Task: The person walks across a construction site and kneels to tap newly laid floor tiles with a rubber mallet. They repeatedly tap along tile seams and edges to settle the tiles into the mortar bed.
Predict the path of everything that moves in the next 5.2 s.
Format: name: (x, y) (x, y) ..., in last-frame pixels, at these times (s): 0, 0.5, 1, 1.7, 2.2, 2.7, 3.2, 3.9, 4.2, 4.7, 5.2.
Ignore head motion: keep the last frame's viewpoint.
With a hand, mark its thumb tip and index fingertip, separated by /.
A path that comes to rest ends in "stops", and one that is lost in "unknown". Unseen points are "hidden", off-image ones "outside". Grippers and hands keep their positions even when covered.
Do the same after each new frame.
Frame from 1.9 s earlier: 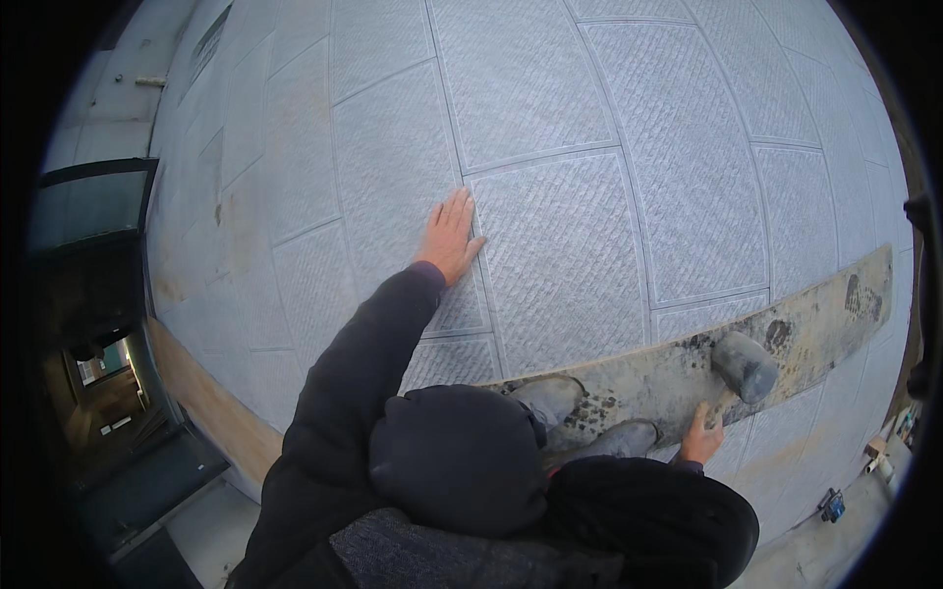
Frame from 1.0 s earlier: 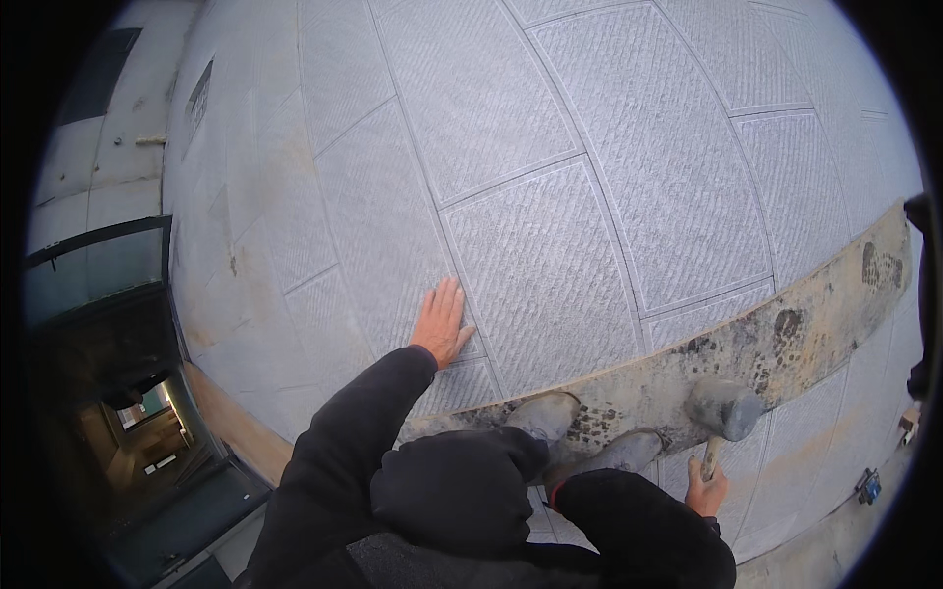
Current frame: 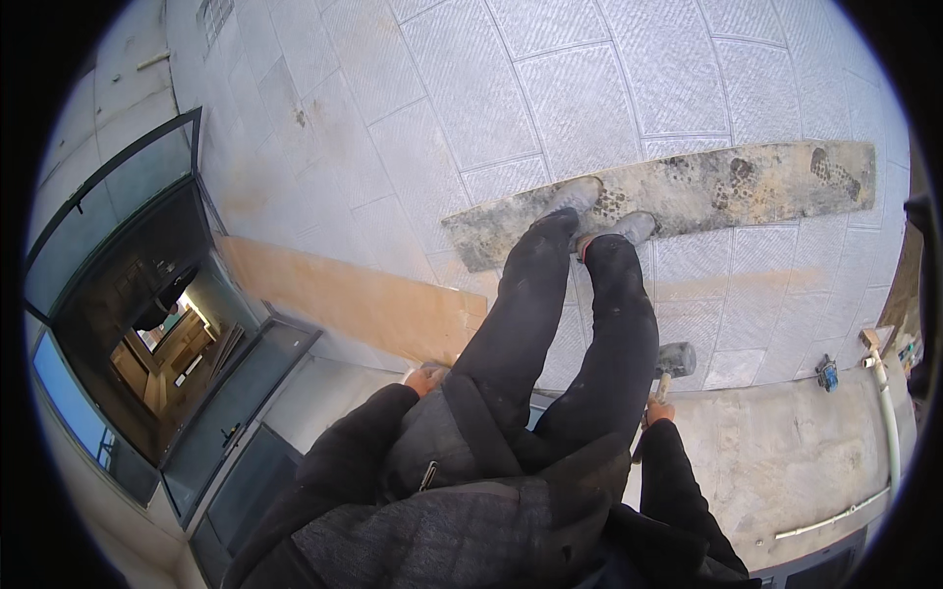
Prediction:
rubber mallet with wooden handle: (672, 362) (674, 373) (573, 419) (457, 401) (478, 340) hidden hidden hidden hidden hidden (482, 358)
long dusty plank with boot prints: (670, 196) (670, 196) (670, 196) (670, 196) (502, 273) (502, 263) (505, 279) (514, 317) (509, 329) (483, 306) (512, 297)
left hand: (443, 370)/(441, 373) (438, 410)/(438, 409) (329, 372)/(333, 373) (316, 373)/(318, 372) (440, 242)/(438, 231) (444, 232)/(439, 224) (452, 235)/(447, 227) (497, 280)/(495, 282) (489, 291)/(484, 294) (463, 287)/(469, 289) (499, 289)/(509, 288)
right hand: (646, 393)/(646, 405) (648, 407)/(650, 418) (540, 434)/(540, 444) (440, 416)/(448, 421) (458, 353)/(458, 353) (469, 312)/(470, 311) (476, 274)/(487, 273) (511, 322)/(503, 321) (509, 333)/(506, 331) (507, 318)/(507, 318) (491, 340)/(494, 331)

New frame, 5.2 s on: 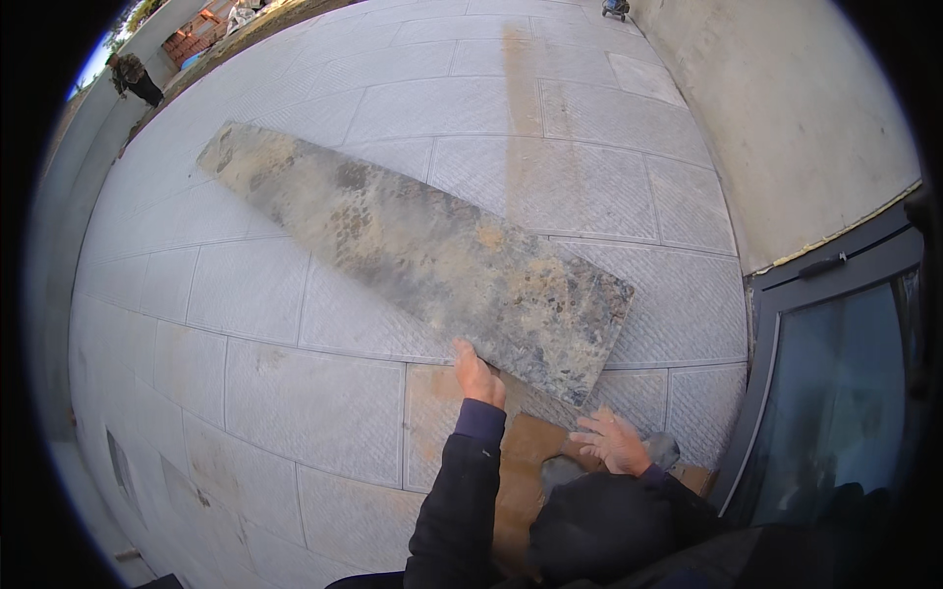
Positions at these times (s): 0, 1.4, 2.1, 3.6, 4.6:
rubber mallet with wooden handle: (659, 451) (640, 433) (630, 435) (476, 326) (504, 312)
long dusty plank with boot prints: (405, 243) (416, 111) stops
left hand: (455, 338)/(473, 328) (422, 493)/(437, 495) (421, 513)/(431, 514) (498, 403)/(472, 375) (491, 413)/(463, 385)
right hand: (606, 411)/(593, 408) (665, 492)/(676, 473) (657, 500)/(664, 490) (521, 376)/(536, 375) (532, 373)/(548, 375)

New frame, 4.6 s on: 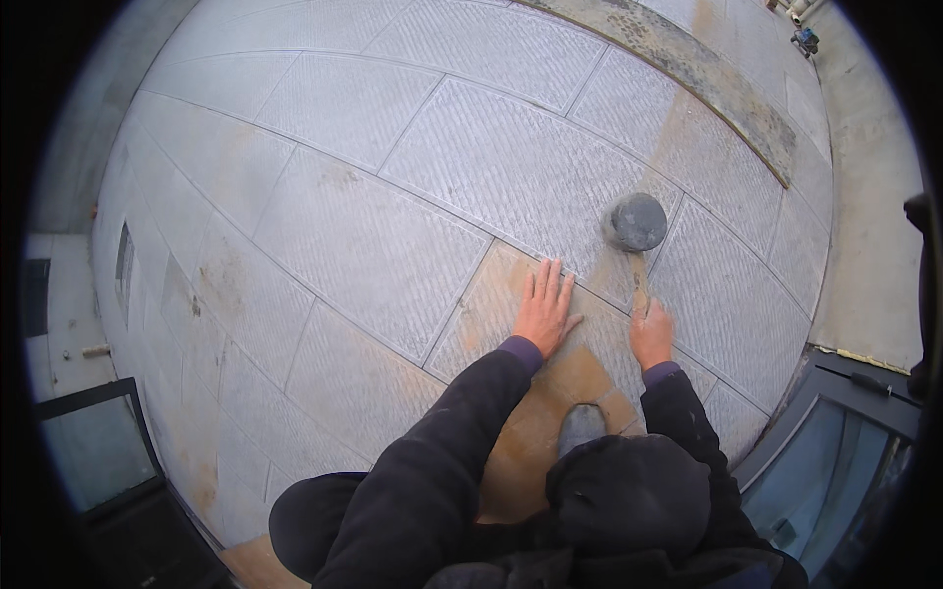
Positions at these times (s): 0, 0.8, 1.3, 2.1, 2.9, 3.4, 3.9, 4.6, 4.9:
rubber mallet with wooden handle: (637, 227) (634, 207) (611, 207) (610, 212) (624, 205) (637, 193) (620, 179) (362, 78) (339, 101)
left hand: (580, 318)/(569, 276) (605, 305)/(596, 268) (598, 317)/(586, 278) (580, 330)/(564, 291) (446, 236)/(418, 212) (339, 375)/(323, 364) (282, 312)/(266, 307) (267, 130)/(253, 128) (257, 120)/(244, 118)
right hand: (634, 298)/(642, 308) (646, 274)/(655, 283) (627, 269)/(635, 280) (631, 278)/(638, 290) (648, 264)/(655, 279) (676, 247)/(684, 264) (664, 225)/(678, 246) (353, 89)/(364, 109) (330, 114)/(339, 126)

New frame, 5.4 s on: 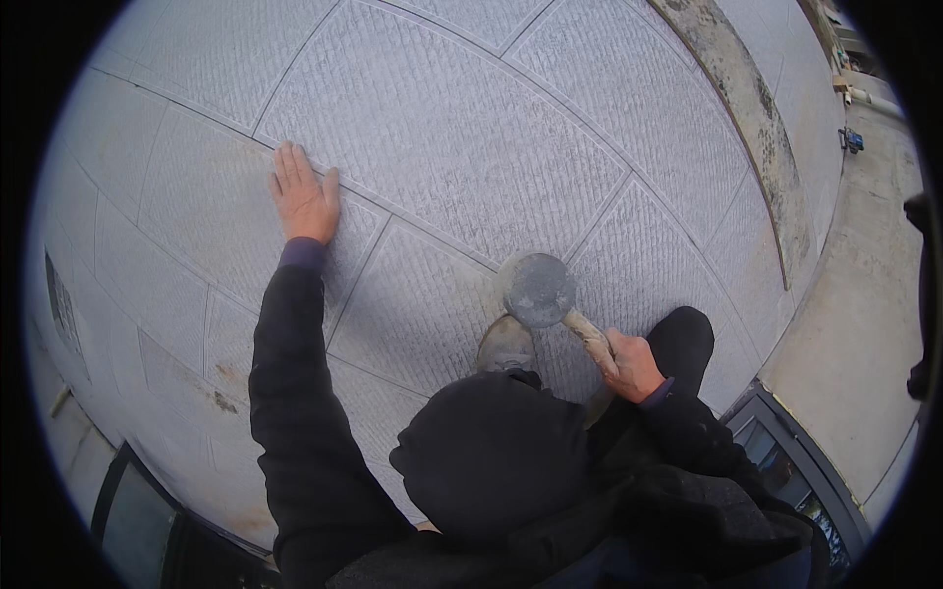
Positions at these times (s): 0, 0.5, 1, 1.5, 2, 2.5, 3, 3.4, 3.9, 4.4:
rubber mallet with wooden handle: (539, 292) (576, 289) (495, 234) (449, 190) (486, 176) (624, 147) (608, 139) (604, 117) (585, 93) (668, 67)
left hand: (341, 174)/(302, 147) (453, 256)/(402, 225) (449, 244)/(405, 208) (450, 247)/(403, 216) (455, 241)/(407, 210) (546, 125)/(531, 77) (552, 101)/(537, 56) (550, 88)/(537, 44) (538, 82)/(525, 41) (541, 20)/outside
right hand: (589, 351)/(606, 350) (616, 356)/(632, 359) (544, 305)/(565, 310) (510, 263)/(532, 270) (543, 254)/(558, 264) (635, 236)/(631, 249) (620, 218)/(620, 234) (618, 200)/(622, 211) (612, 174)/(617, 187) (676, 132)/(676, 147)

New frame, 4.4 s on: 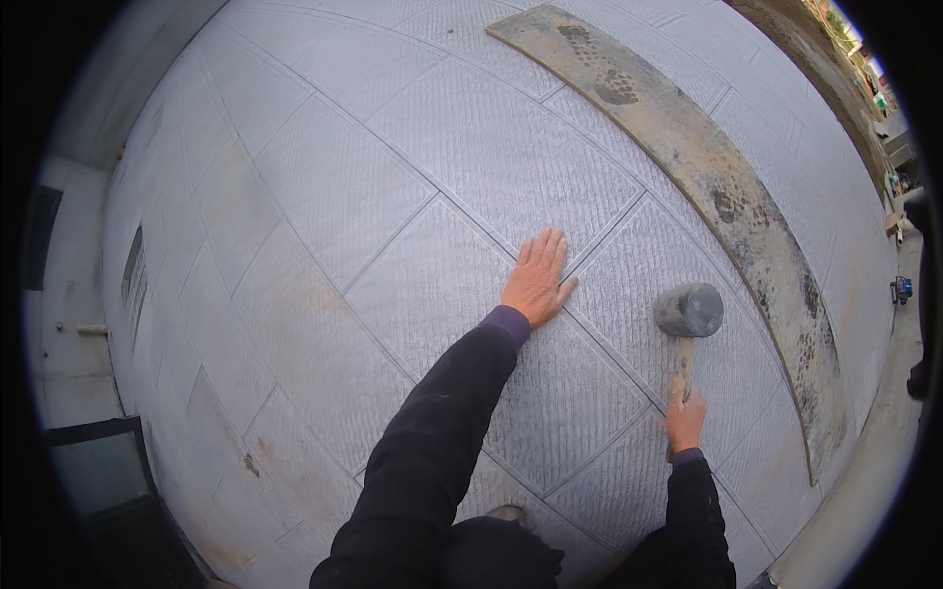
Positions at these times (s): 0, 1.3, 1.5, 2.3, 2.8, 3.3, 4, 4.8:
rubber mallet with wooden handle: (688, 314) (709, 314) (705, 313) (695, 325) (695, 299) (699, 263) (708, 279) (708, 279)
long dusty plank with boot prints: (729, 199) (729, 199) (729, 199) (729, 199) (729, 199) (729, 199) (692, 181) (682, 170)
left hand: (574, 280)/(561, 240) (573, 206)/(556, 169) (455, 90)/(429, 80) (477, 73)/(455, 59) (586, 87)/(573, 64) (593, 78)/(568, 60) (594, 79)/(573, 60) (592, 53)/(569, 36)
right hand: (677, 382)/(679, 391) (693, 321)/(710, 311) (689, 318)/(701, 308) (684, 322)/(696, 308) (706, 287)/(710, 287) (725, 262)/(732, 260) (693, 67)/(702, 64) (686, 75)/(694, 66)

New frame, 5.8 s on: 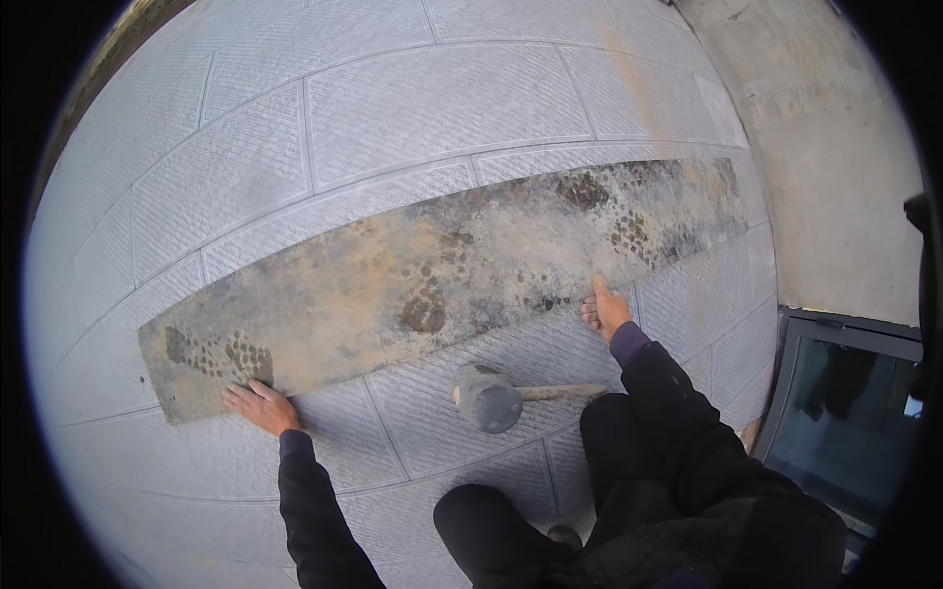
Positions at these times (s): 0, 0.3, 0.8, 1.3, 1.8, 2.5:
rubber mallet with wooden handle: (491, 398) (491, 398) (627, 252) (628, 223) (626, 225) (621, 205)
left hand: (251, 380)/(228, 383) (322, 352)/(272, 346) (383, 290)/(309, 268) (359, 298)/(285, 272) (353, 304)/(278, 282) (337, 269)/(270, 254)
right hand: (594, 278)/(586, 303) (548, 403)/(552, 377) (643, 271)/(652, 277) (638, 240)/(650, 245) (638, 245)/(648, 247) (627, 209)/(643, 212)

